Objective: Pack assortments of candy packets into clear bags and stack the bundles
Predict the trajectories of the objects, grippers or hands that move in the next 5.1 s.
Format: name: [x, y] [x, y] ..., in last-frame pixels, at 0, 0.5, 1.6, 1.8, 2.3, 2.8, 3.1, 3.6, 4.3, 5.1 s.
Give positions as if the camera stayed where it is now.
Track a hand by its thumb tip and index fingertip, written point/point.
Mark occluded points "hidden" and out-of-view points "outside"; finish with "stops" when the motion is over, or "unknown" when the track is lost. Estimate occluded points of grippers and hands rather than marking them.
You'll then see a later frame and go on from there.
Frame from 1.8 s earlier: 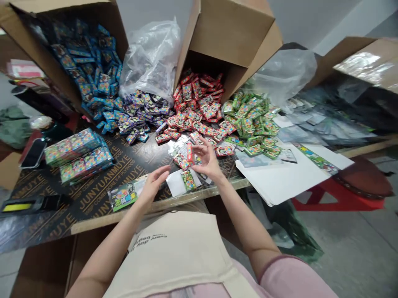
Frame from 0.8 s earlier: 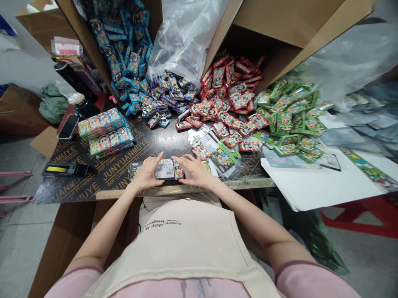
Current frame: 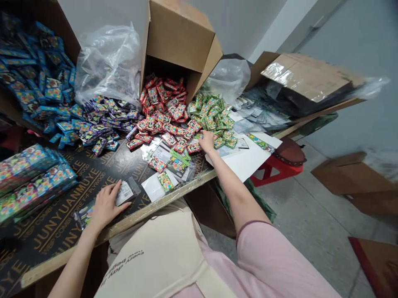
clear bag with green printed card: [109, 204] [111, 204] [94, 209] [94, 209] [100, 206] [102, 204] [99, 191] [109, 197] [111, 197] [113, 200]
green candy packet: hidden [200, 121] [135, 177] [130, 186] [134, 182] [126, 188] hidden hidden hidden hidden
left hand: [127, 200]/[121, 181] [129, 198]/[124, 182] [130, 182]/[129, 172] [136, 188]/[134, 179] [126, 199]/[117, 177] [122, 206]/[109, 176] [119, 185]/[99, 168] [100, 178]/[108, 173] [115, 174]/[112, 170] [117, 180]/[117, 180]
right hand: [200, 137]/[199, 131] [197, 125]/[203, 116] [137, 191]/[126, 167] [132, 203]/[117, 178] [138, 191]/[126, 171] [134, 196]/[115, 174] [115, 172]/[114, 152] [115, 165]/[121, 163] [117, 171]/[121, 168] [123, 173]/[128, 175]

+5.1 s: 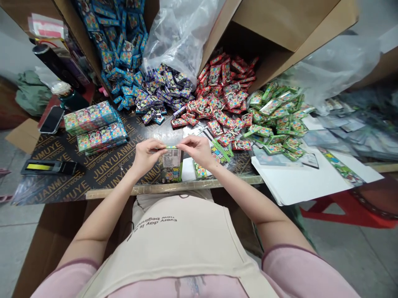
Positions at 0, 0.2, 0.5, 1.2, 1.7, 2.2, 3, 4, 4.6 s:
clear bag with green printed card: [172, 165] [172, 165] [155, 160] [148, 156] stops
white sticker sheet: [192, 170] [192, 170] [192, 170] [188, 161] [179, 158] [182, 154] [180, 154] [175, 182] [181, 174]
green candy packet: [201, 170] [201, 170] [200, 163] [208, 163] [213, 164] stops
left hand: [169, 149]/[167, 150] [168, 151]/[167, 152] [143, 146]/[142, 145] [172, 163]/[176, 163] [166, 166]/[172, 162] [172, 160]/[161, 145] [175, 164]/[172, 157] [177, 167]/[172, 171] [183, 161]/[178, 164]
right hand: [177, 144]/[178, 148] [185, 147]/[177, 149] [188, 163]/[190, 146] [207, 152]/[200, 149] [192, 159]/[191, 145] [190, 159]/[192, 144] [190, 164]/[188, 155] [189, 161]/[183, 158] [198, 151]/[198, 138]

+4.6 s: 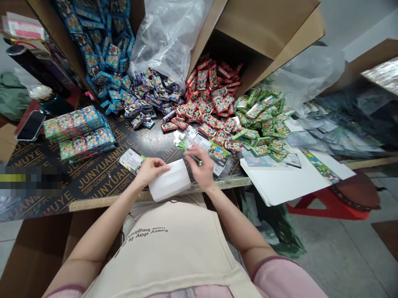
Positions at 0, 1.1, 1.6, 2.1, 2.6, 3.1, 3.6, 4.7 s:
clear bag with green printed card: [136, 163] [141, 172] [127, 166] [125, 175] [122, 179] [122, 180] [102, 154] [127, 176]
white sticker sheet: [170, 180] [165, 166] [164, 166] stops
left hand: [172, 166]/[167, 169] [128, 165]/[122, 160] [116, 158]/[108, 150] [124, 158]/[128, 156] [125, 162]/[128, 163] [131, 161]/[126, 166] [85, 150]/[84, 150] [135, 158]/[136, 152]
right hand: [187, 156]/[187, 143] [161, 173]/[157, 156] [155, 173]/[159, 152] [149, 141]/[162, 111] [121, 156]/[125, 127] [120, 155]/[129, 127] [149, 140]/[160, 123] [142, 154]/[142, 138]

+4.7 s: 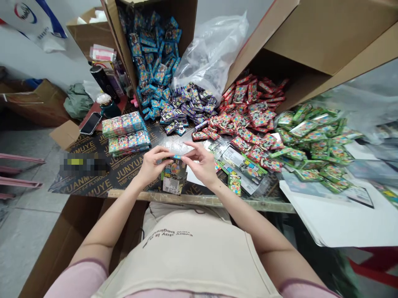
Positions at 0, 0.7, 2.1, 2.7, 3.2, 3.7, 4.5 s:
clear bag with green printed card: [174, 174] [168, 174] [130, 143] [129, 140] stops
clear bag with green printed card: hidden [222, 159] [231, 159] [242, 158] [183, 175] [181, 181] [181, 182]
left hand: [173, 160]/[175, 155] [168, 160]/[166, 161] [142, 152]/[146, 141] [169, 149]/[181, 154] [179, 169]/[194, 167] [186, 190]/[193, 173] [179, 177]/[186, 175]
right hand: [181, 157]/[183, 143] [166, 151]/[169, 155] [230, 164]/[236, 150] [227, 169]/[218, 161] [198, 165]/[198, 155] [189, 182]/[187, 170] [190, 166]/[189, 159]

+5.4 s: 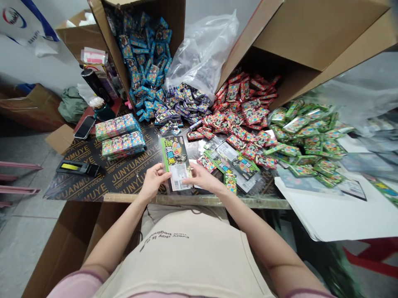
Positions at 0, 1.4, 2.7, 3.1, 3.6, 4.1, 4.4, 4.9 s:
clear bag with green printed card: [176, 162] [184, 176] [147, 175] [142, 174] [144, 175] [150, 171] [154, 173] [151, 169]
blue candy packet: hidden hidden hidden [172, 173] [183, 164] [177, 167] [176, 172] hidden
left hand: [175, 174]/[171, 168] [180, 166]/[178, 164] [138, 170]/[133, 164] [171, 170]/[170, 167] [158, 186]/[167, 165] [156, 181]/[160, 155] [158, 182]/[163, 155] [160, 179]/[161, 155]
right hand: [181, 181]/[179, 170] [192, 164]/[190, 161] [176, 136]/[176, 126] [182, 170]/[172, 154] [181, 175]/[183, 153] [176, 178]/[175, 159] [175, 182]/[170, 160] [173, 143]/[174, 131]

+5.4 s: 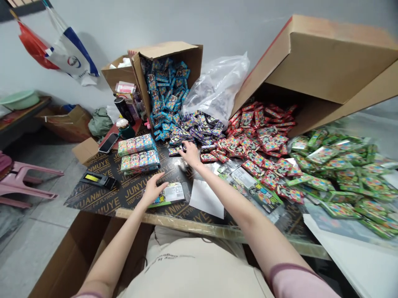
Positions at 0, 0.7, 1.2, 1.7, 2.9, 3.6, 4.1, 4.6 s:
clear bag with green printed card: [164, 195] [163, 196] [156, 188] [173, 189] [159, 195] [163, 187] [162, 191] [158, 187]
purple candy packet: [175, 151] [179, 162] [180, 175] [189, 186] hidden hidden hidden hidden
red candy packet: [208, 157] [208, 157] [208, 157] [208, 157] [195, 167] [191, 168] stops
left hand: [169, 184]/[167, 175] [179, 208]/[181, 185] [170, 195]/[171, 175] [180, 199]/[178, 169] [174, 201]/[180, 187] [174, 195]/[169, 170] [173, 197]/[167, 171] [171, 194]/[162, 168]
right hand: [178, 150]/[181, 143] [179, 167]/[177, 155] [179, 183]/[178, 163] [187, 200]/[186, 173] [198, 174]/[190, 157] [177, 188]/[180, 180] [177, 191]/[176, 193] [187, 178]/[186, 158]

